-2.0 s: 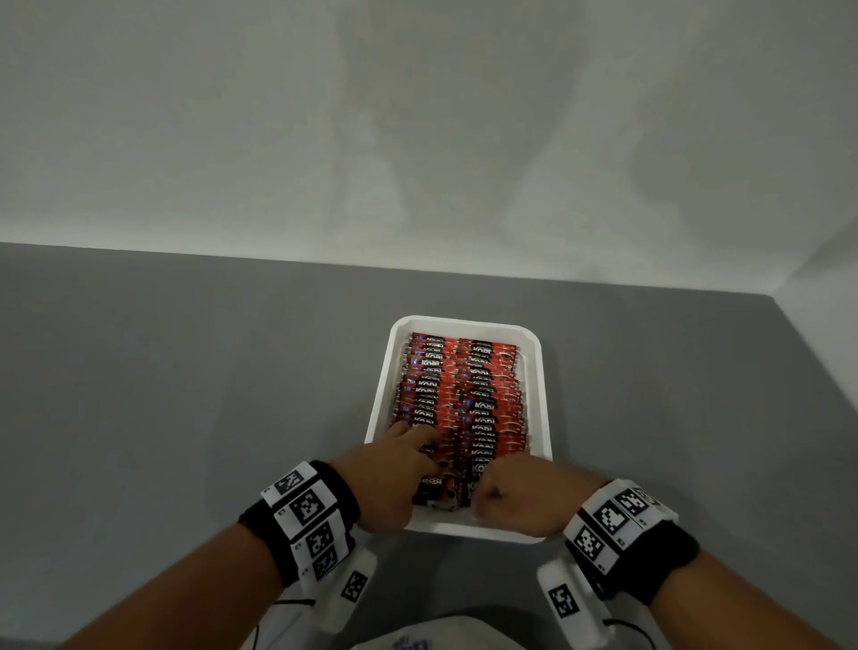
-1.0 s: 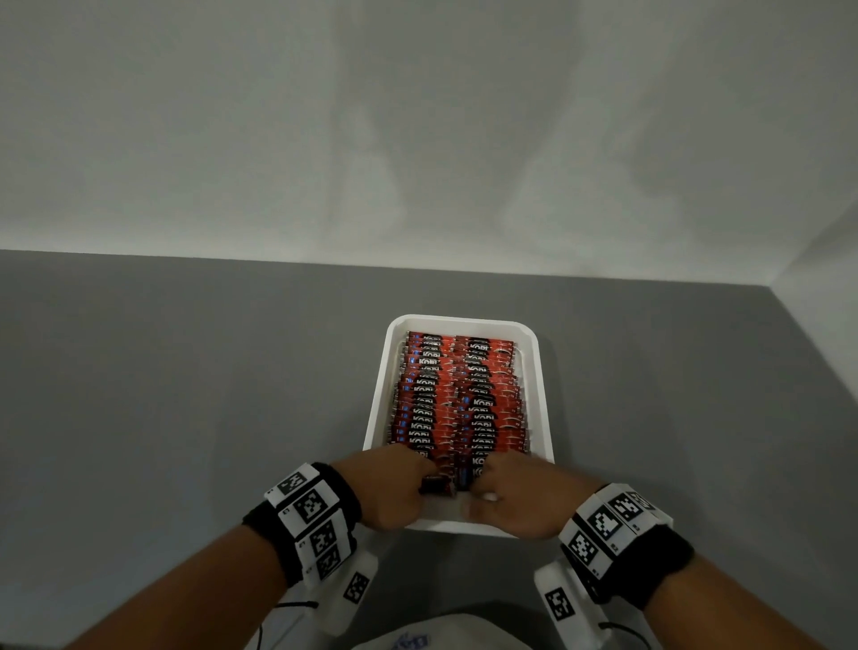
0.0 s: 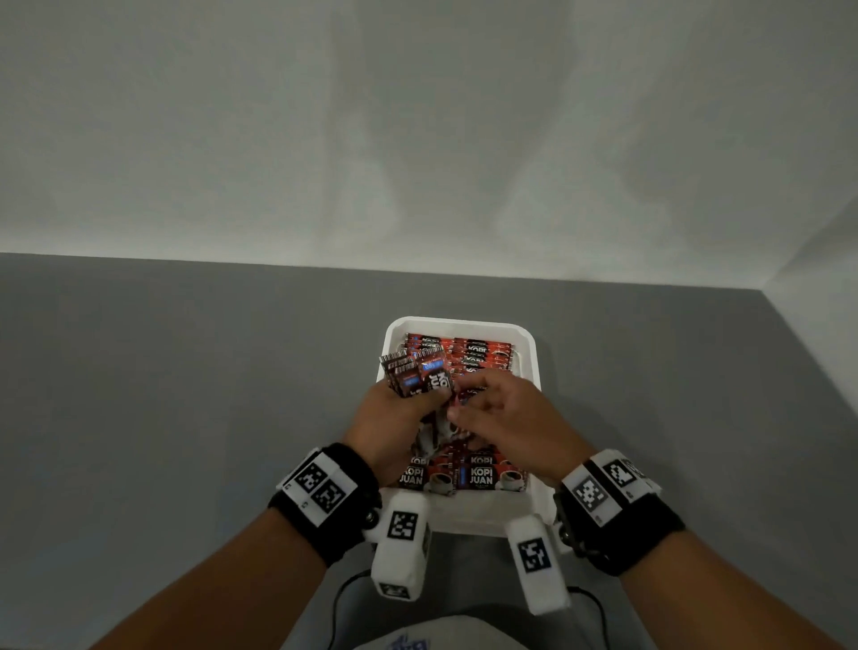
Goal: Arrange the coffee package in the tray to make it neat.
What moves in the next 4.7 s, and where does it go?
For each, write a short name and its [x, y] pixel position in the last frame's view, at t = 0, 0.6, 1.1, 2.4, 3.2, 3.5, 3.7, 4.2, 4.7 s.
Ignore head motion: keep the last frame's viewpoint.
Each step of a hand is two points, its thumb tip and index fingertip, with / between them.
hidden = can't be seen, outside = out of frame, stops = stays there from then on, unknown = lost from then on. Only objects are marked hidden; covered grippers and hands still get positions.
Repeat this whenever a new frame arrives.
bunch of red and black coffee sachets: [420, 389] [383, 381] [401, 406] [387, 403] [399, 402] hidden hidden hidden hidden
red and black Kopi Juan sachet: hidden [473, 448] [482, 486] hidden [486, 490] hidden hidden hidden hidden
red and black Kopi Juan sachet: hidden hidden hidden hidden [465, 441] [480, 494] [484, 500] stops
red and black Kopi Juan sachet: hidden hidden hidden hidden hidden [404, 412] [413, 418] [442, 409] [415, 497]
left hand: [448, 398]/[452, 384] [403, 382]/[409, 377] [414, 418]/[430, 402] [397, 406]/[409, 394] [422, 420]/[428, 412] [403, 435]/[419, 417] [421, 437]/[429, 409] [422, 408]/[418, 395] [391, 431]/[406, 429]
right hand: [450, 412]/[452, 387] [493, 442]/[484, 448] [509, 464]/[506, 472] [440, 477]/[442, 488] [476, 436]/[472, 438] [495, 474]/[489, 482] [510, 474]/[497, 480] [451, 428]/[464, 423] [440, 486]/[433, 492]

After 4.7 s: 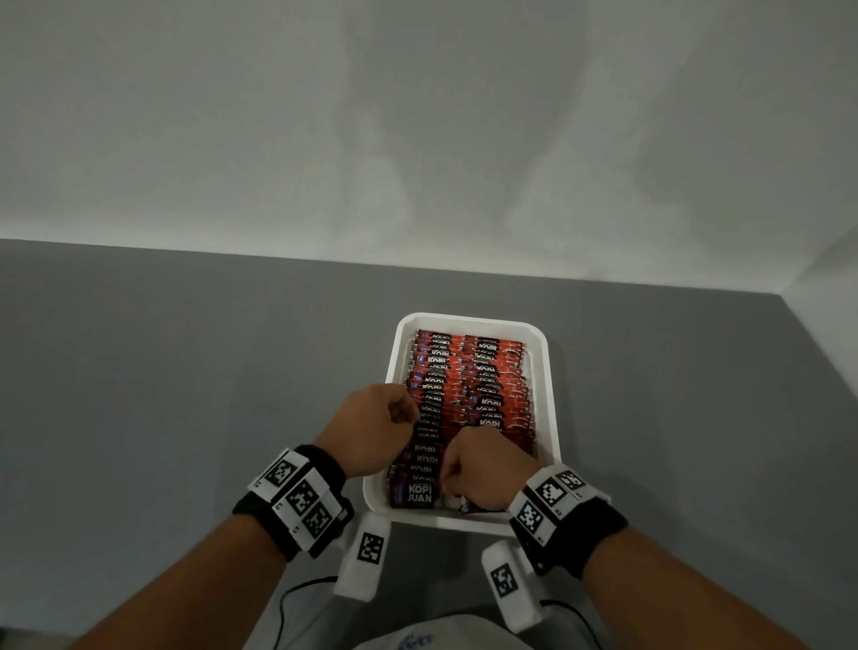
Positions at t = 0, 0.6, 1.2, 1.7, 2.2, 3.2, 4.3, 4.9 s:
left hand: [401, 426]/[416, 425] [422, 494]/[438, 506] [433, 488]/[428, 501] [443, 459]/[450, 407] [453, 429]/[451, 379] [450, 454]/[447, 398] [432, 498]/[449, 445] [429, 501]/[451, 472]
right hand: [449, 482]/[441, 488] [488, 505]/[488, 523] [470, 495]/[503, 521] [470, 473]/[481, 419] [461, 439]/[479, 387] [469, 453]/[480, 397] [501, 478]/[490, 462] [509, 484]/[496, 483]

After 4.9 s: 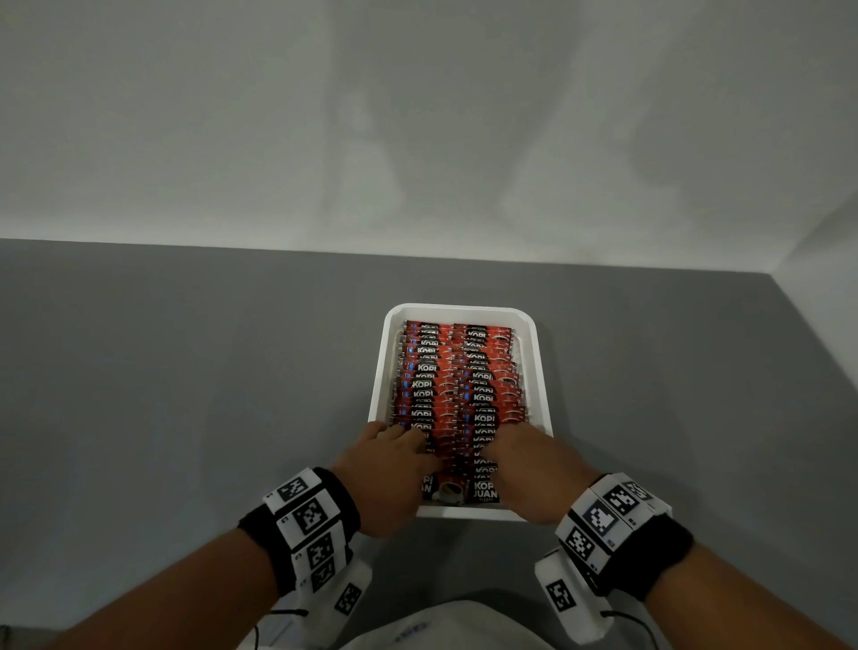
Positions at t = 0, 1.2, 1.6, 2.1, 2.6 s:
left hand: [423, 486]/[444, 457] [447, 381]/[444, 341] [425, 355]/[410, 325] [382, 389]/[395, 364] [394, 375]/[397, 355]
right hand: [501, 467]/[489, 466] [460, 376]/[474, 338] [506, 353]/[513, 337] [553, 394]/[543, 396] [549, 386]/[543, 391]

